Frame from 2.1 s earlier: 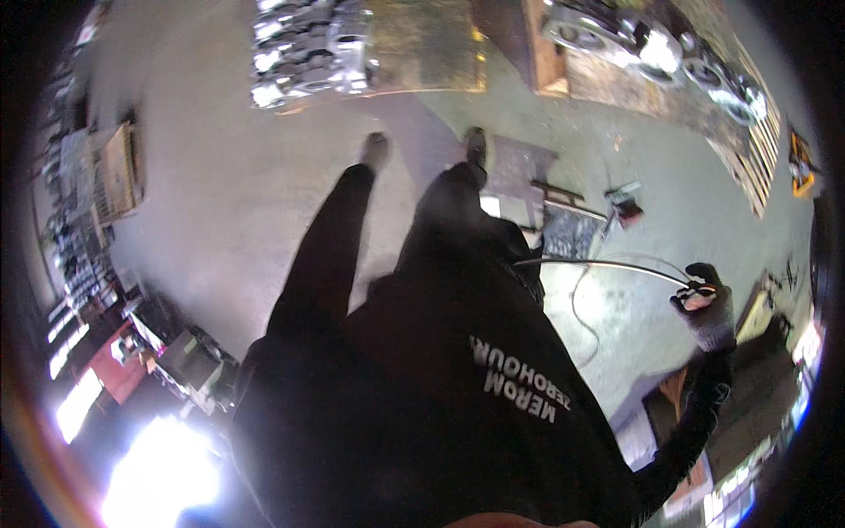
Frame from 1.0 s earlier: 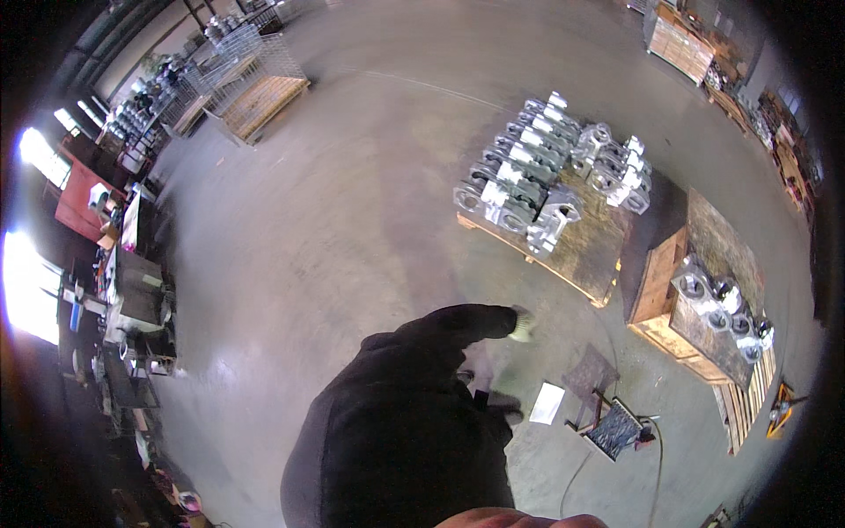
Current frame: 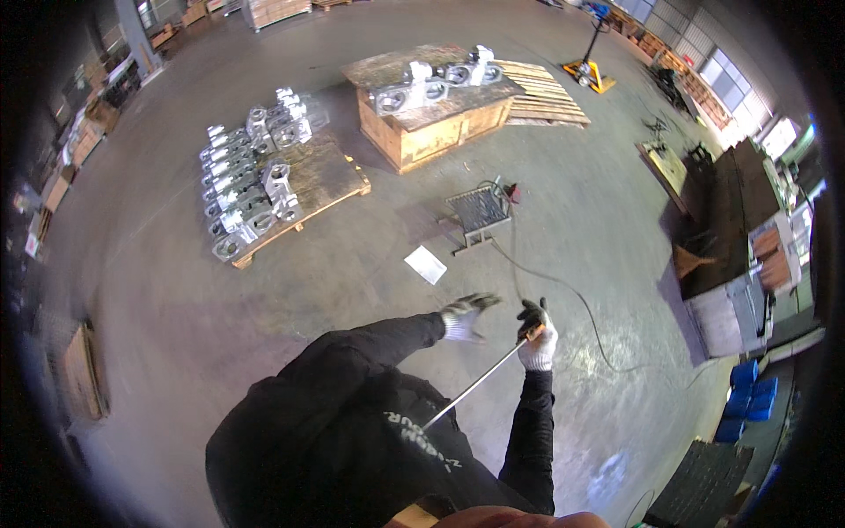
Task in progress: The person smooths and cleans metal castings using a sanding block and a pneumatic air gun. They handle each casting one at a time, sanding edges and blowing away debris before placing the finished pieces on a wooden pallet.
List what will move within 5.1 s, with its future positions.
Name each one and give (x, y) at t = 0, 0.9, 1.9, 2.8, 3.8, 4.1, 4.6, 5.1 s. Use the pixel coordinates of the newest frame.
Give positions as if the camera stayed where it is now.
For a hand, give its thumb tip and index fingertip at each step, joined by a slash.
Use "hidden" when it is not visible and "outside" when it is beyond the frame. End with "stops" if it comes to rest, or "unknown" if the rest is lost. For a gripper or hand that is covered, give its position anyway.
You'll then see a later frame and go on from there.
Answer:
orange pneumatic air gun: (533, 334) (442, 311) (524, 353) (617, 303) (650, 255) (628, 296) (584, 278) (581, 299)
left hand: (481, 338)/(491, 298) (429, 311)/(439, 303) (495, 354)/(528, 328) (306, 337)/(305, 335) (389, 339)/(378, 337) (385, 297)/(378, 294) (408, 308)/(399, 308) (403, 303)/(394, 303)
right hand: (544, 313)/(535, 302) (557, 423)/(562, 415) (498, 339)/(511, 317) (615, 292)/(615, 286) (641, 253)/(639, 251) (625, 292)/(628, 297) (589, 292)/(588, 289) (590, 298)/(590, 294)

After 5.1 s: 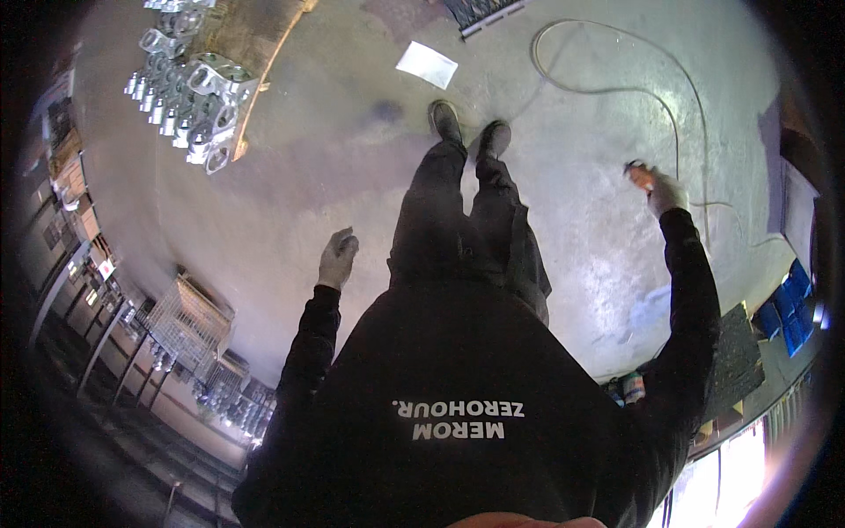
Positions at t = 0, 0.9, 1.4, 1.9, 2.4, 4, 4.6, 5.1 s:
orange pneumatic air gun: (640, 176) (537, 159) (518, 143) (563, 174) (615, 217) (607, 158) (592, 60) (532, 7)
left hand: (353, 241)/(349, 230) (365, 231)/(361, 222) (367, 235)/(363, 227) (378, 236)/(375, 227) (374, 215)/(371, 204) (343, 219)/(339, 208) (367, 231)/(361, 224) (387, 244)/(382, 239)
right hand: (655, 180)/(656, 171) (543, 163)/(547, 166) (526, 138)/(531, 145) (569, 182)/(573, 181) (612, 228)/(614, 218) (624, 169)/(622, 160) (592, 64)/(584, 58) (556, 2)/outside

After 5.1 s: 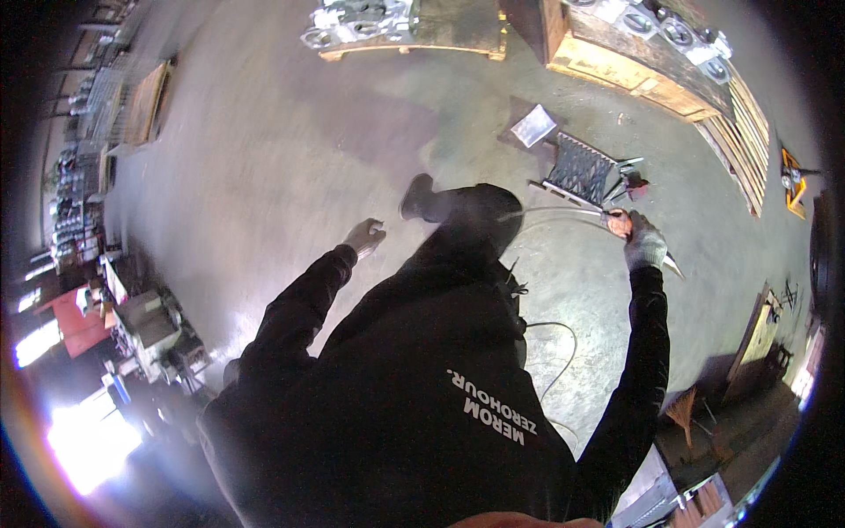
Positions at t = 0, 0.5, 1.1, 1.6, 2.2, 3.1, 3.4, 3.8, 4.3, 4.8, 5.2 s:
orange pneumatic air gun: (619, 223) (548, 380) hidden hidden (608, 320) (717, 393) (755, 289) (706, 205) (683, 223) (665, 183) (658, 180)
left hand: (384, 235)/(379, 228) (360, 175)/(360, 170) (394, 55)/(397, 52) (375, 100)/(372, 99) (443, 43)/(438, 41) outside outside outside (571, 24)/(571, 23) (554, 38)/(555, 31) (552, 20)/(553, 11)
right hand: (631, 233)/(631, 216) (556, 373)/(548, 366) (505, 342)/(501, 344) (531, 352)/(527, 355) (595, 326)/(614, 329) (732, 386)/(736, 391) (763, 278)/(765, 286) (710, 200)/(716, 201) (679, 217)/(688, 223) (663, 181)/(672, 186) (643, 156)/(647, 157)

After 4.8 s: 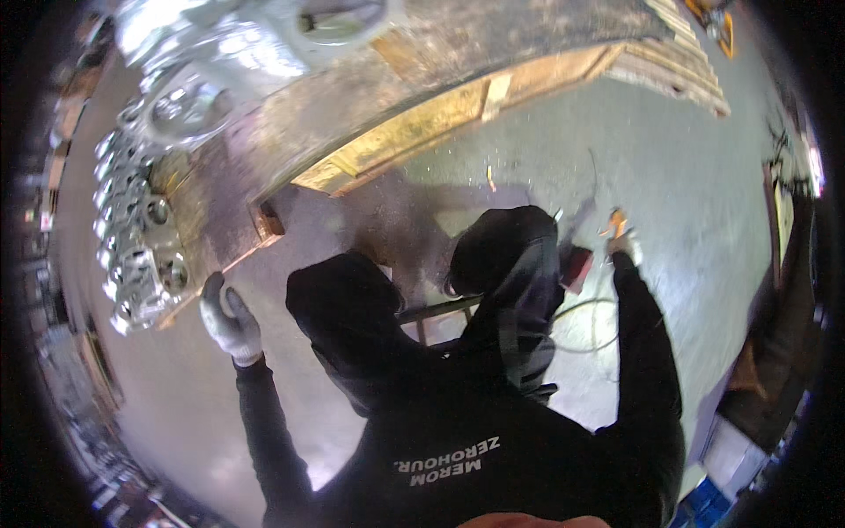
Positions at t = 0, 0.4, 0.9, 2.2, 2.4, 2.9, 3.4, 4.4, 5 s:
ball-peen hammer: (545, 292) (545, 292) (545, 292) (541, 291) (538, 303) (561, 293) (644, 229) (502, 198) (495, 151)
flat steel chisel: hidden hidden hidden (555, 292) (547, 307) (572, 293) (623, 237) (429, 158) (391, 112)
silver metal casting: (238, 59) (238, 59) (236, 47) (204, 48) (219, 52) (289, 22) (299, 42) (283, 55) (283, 55)
left hand: (228, 287)/(216, 275) (168, 317)/(149, 307) (94, 77)/(111, 68) (109, 63)/(99, 54) (121, 42)/(116, 38) outside (169, 1)/(178, 12) (429, 137)/(450, 148) (364, 76)/(401, 84)
right hand: (613, 236)/(630, 229) (563, 233)/(571, 223) (529, 297)/(534, 292) (531, 308)/(548, 309) (527, 327)/(543, 310) (553, 325)/(553, 320) (636, 248)/(633, 217) (469, 254)/(464, 236) (449, 211)/(449, 182)

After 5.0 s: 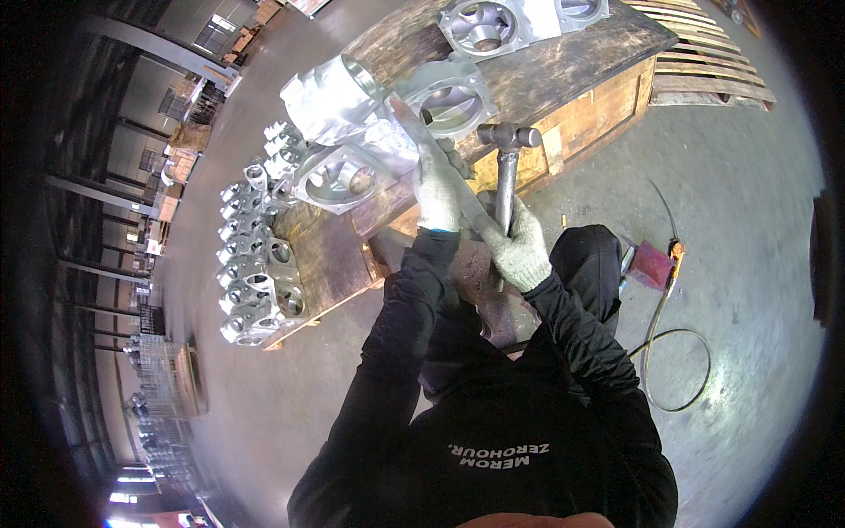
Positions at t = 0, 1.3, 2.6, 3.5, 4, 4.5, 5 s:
ball-peen hammer: (506, 178) (548, 321) (542, 333) (519, 262) (530, 275) (571, 246) (581, 204)
flat steel chisel: (440, 164) (434, 159) (434, 155) (436, 154) (434, 148) (453, 154) (457, 136)
left hand: (422, 144)/(446, 147) (418, 136)/(446, 142) (420, 130)/(445, 136) (417, 128)/(439, 131) (425, 120)/(442, 125) (446, 124)/(452, 131) (443, 106)/(453, 113)
right hand: (481, 220)/(483, 204) (537, 276)/(548, 274) (537, 291)/(546, 283) (527, 245)/(533, 235) (533, 238)/(551, 243) (542, 251)/(548, 247) (568, 222)/(557, 230)

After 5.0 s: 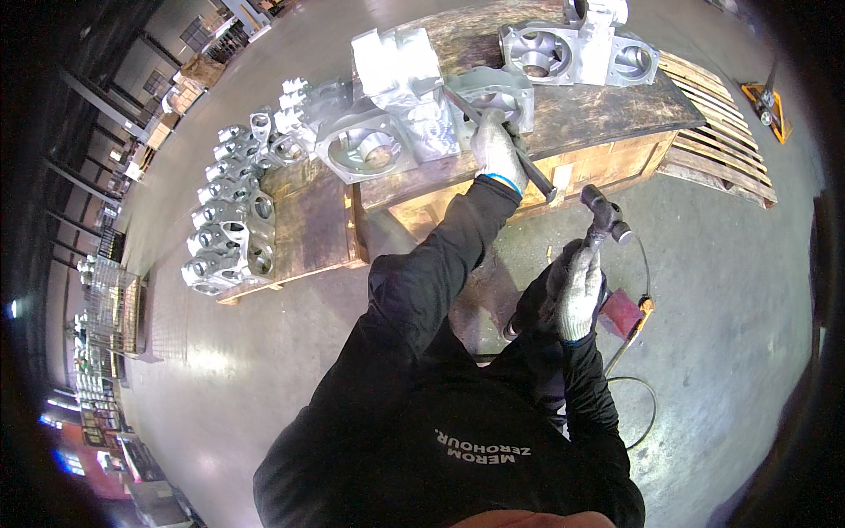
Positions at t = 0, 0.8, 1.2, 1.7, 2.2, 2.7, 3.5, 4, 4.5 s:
ball-peen hammer: (595, 234) (601, 225) (588, 222) (627, 247) (663, 277) (607, 247) (576, 238) (580, 265) (556, 272)
flat steel chisel: (499, 141) (517, 132) (517, 128) (515, 130) (514, 134) (494, 126) (515, 186) (505, 213) (476, 231)
silver metal casting: (420, 112) (420, 112) (420, 112) (420, 112) (420, 112) (420, 112) (420, 112) (420, 112) (440, 113)
left hand: (496, 110)/(501, 120) (501, 94)/(504, 95) (505, 96)/(508, 103) (503, 97)/(505, 102) (501, 94)/(503, 94) (496, 101)/(501, 106) (512, 156)/(529, 177) (381, 164)/(358, 168) (342, 153)/(340, 156)
right hand: (581, 246)/(568, 251) (571, 213)/(565, 241) (554, 220)/(550, 239) (590, 230)/(583, 254) (631, 243)/(614, 271) (575, 235)/(564, 254) (532, 239)/(531, 231) (537, 268)/(533, 264) (515, 279)/(510, 281)

